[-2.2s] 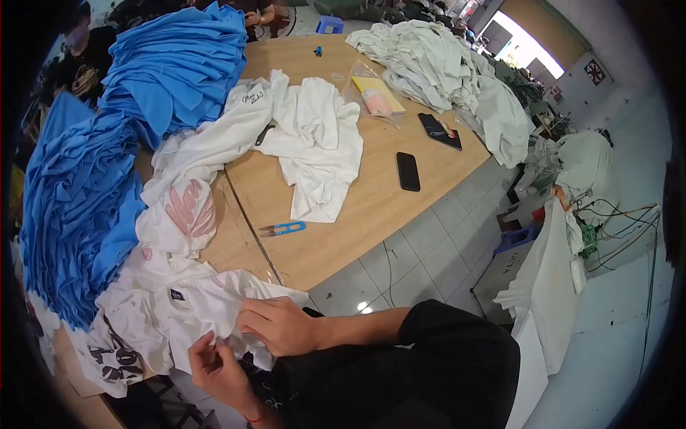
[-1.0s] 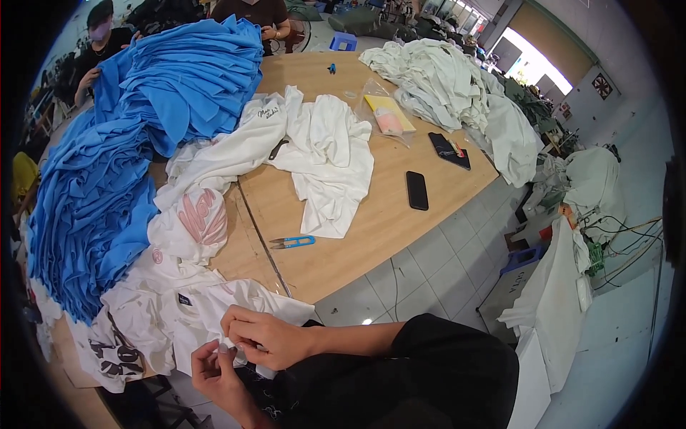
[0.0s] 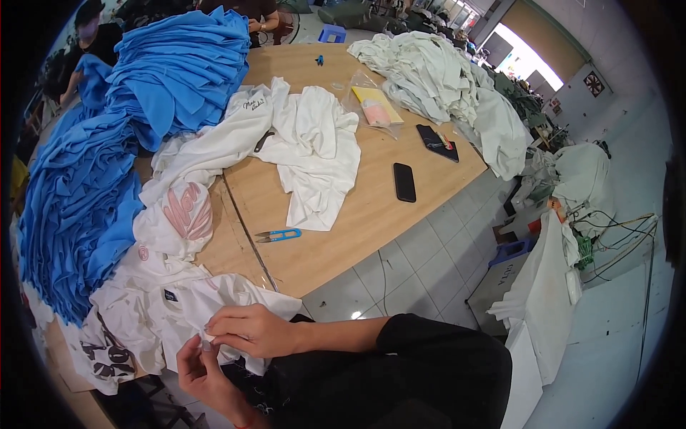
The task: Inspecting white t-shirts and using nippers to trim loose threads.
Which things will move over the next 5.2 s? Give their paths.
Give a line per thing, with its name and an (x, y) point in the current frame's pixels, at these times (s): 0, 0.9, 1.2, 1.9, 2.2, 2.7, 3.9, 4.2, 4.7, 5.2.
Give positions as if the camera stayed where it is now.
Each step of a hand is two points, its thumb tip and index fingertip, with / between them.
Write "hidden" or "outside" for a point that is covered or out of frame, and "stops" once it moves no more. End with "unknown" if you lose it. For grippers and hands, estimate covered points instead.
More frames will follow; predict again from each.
white t-shirt with black neck label: (209, 302) (201, 317) (200, 309) (196, 323) (198, 321) (190, 325) stops
blue thread nippers: (279, 235) (279, 235) (279, 235) (279, 235) (279, 235) (278, 241) (242, 329) stops
left hand: (203, 344)/(196, 338) (207, 358)/(201, 353) (221, 339)/(214, 334) (216, 344)/(209, 336) (227, 343)/(230, 340) (208, 342)/(218, 337) stops
right hand: (222, 342)/(211, 331) (230, 344)/(230, 340) (241, 323)/(240, 324) (234, 324)/(229, 323) (238, 295)/(230, 292) (286, 238)/(280, 231) (242, 338)/(232, 325) stops

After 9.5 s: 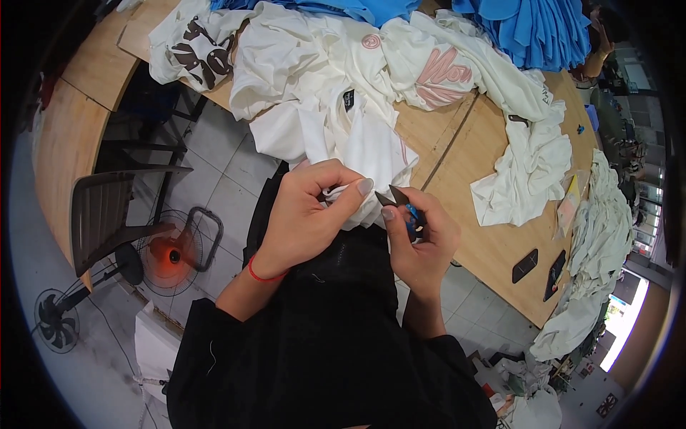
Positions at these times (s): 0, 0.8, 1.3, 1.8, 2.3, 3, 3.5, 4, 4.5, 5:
blue thread nippers: (406, 210) (407, 212) (409, 209) (415, 210) (459, 188) (474, 187) stops
left hand: (365, 188)/(363, 193) (363, 185)/(361, 189) (366, 187)/(366, 191) (378, 194)/(377, 194) (347, 160)/(354, 166) (348, 165)/(351, 170) (332, 137)/(335, 146) (353, 166)/(352, 171) (347, 161)/(346, 167) (361, 178)/(360, 177)
right hand: (386, 207)/(398, 190) (388, 210)/(400, 192) (386, 208)/(398, 190) (400, 220)/(410, 200) (448, 187)/(462, 177) (369, 172)/(375, 166) (396, 176)/(401, 174) (376, 181)/(377, 175) (382, 188)/(383, 185) (383, 187)/(385, 181)

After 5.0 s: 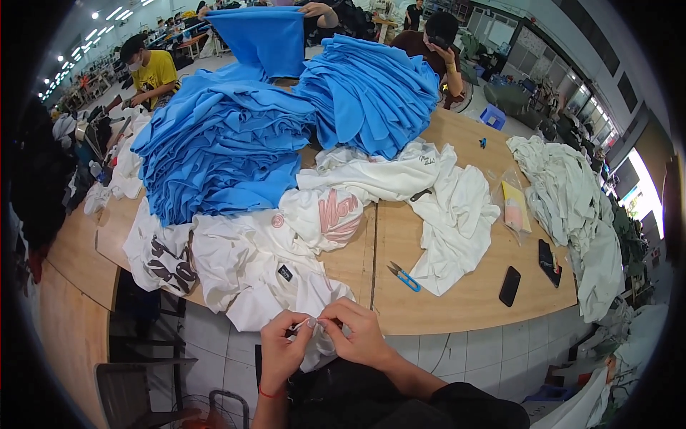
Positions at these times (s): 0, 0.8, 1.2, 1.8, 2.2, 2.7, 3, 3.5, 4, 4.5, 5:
left hand: (311, 322)/(311, 322) (289, 309)/(294, 310) (303, 321)/(305, 319) (307, 325)/(304, 323) (315, 325)/(313, 322) (316, 324)/(316, 320) (315, 324)/(314, 320) (316, 327)/(316, 325) (317, 327)/(313, 320) (308, 326)/(307, 318) (324, 327)/(323, 321)
right hand: (325, 322)/(323, 318) (335, 313)/(336, 311) (322, 323)/(319, 316) (327, 325)/(325, 322) (332, 319)/(333, 316) (334, 319)/(327, 311) (328, 325)/(324, 316) (326, 329)/(326, 321) (333, 324)/(332, 317) (332, 321)/(329, 317) (341, 312)/(337, 310)

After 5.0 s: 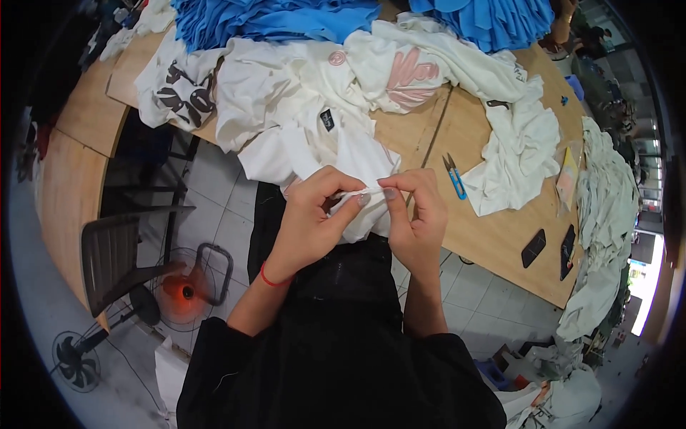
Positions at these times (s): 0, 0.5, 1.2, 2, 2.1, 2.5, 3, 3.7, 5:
blue thread nippers: (456, 178) (456, 178) (447, 179) (393, 221) (400, 223) (402, 208) (387, 226) (397, 217) (382, 222)
left hand: (361, 200)/(362, 191) (361, 207)/(364, 201) (329, 194)/(335, 193) (347, 216)/(351, 210) (350, 215)/(353, 209) (336, 197)/(339, 193) (340, 210)/(347, 202) (338, 207)/(342, 204) (337, 204)/(342, 204)
right hand: (390, 188)/(387, 184) (382, 197)/(385, 193) (450, 189)/(452, 180) (370, 213)/(370, 214) (373, 217)/(373, 218) (399, 208)/(389, 208) (369, 227)/(379, 222) (374, 216)/(386, 211) (359, 219)/(376, 209)

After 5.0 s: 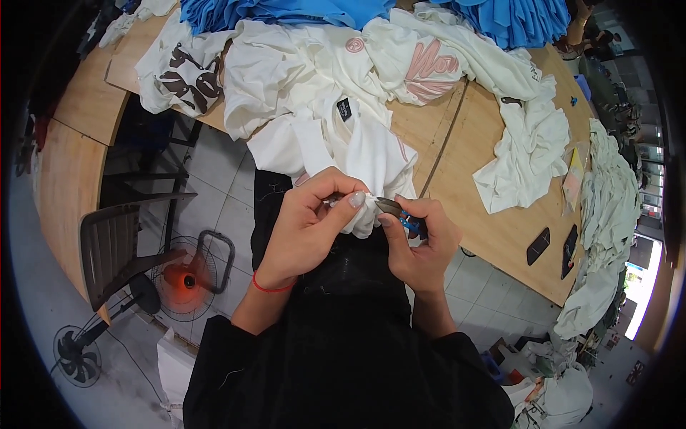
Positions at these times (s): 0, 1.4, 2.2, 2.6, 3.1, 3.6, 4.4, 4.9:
blue thread nippers: (404, 218) (414, 222) (423, 200) (424, 198) (424, 204) (427, 208) (423, 216) (429, 212)
left hand: (359, 199)/(363, 199) (362, 210)/(367, 189) (367, 204)/(369, 197) (372, 212)/(374, 210) (377, 210)/(375, 208) (377, 210)/(378, 208) (381, 213)/(379, 214) (363, 218)/(366, 216)
right hand: (380, 214)/(398, 205) (383, 207)/(390, 188) (398, 198)/(395, 195) (400, 195)/(396, 190) (389, 205)/(399, 205) (389, 204)/(402, 210) (383, 212)/(400, 216) (385, 213)/(398, 214)

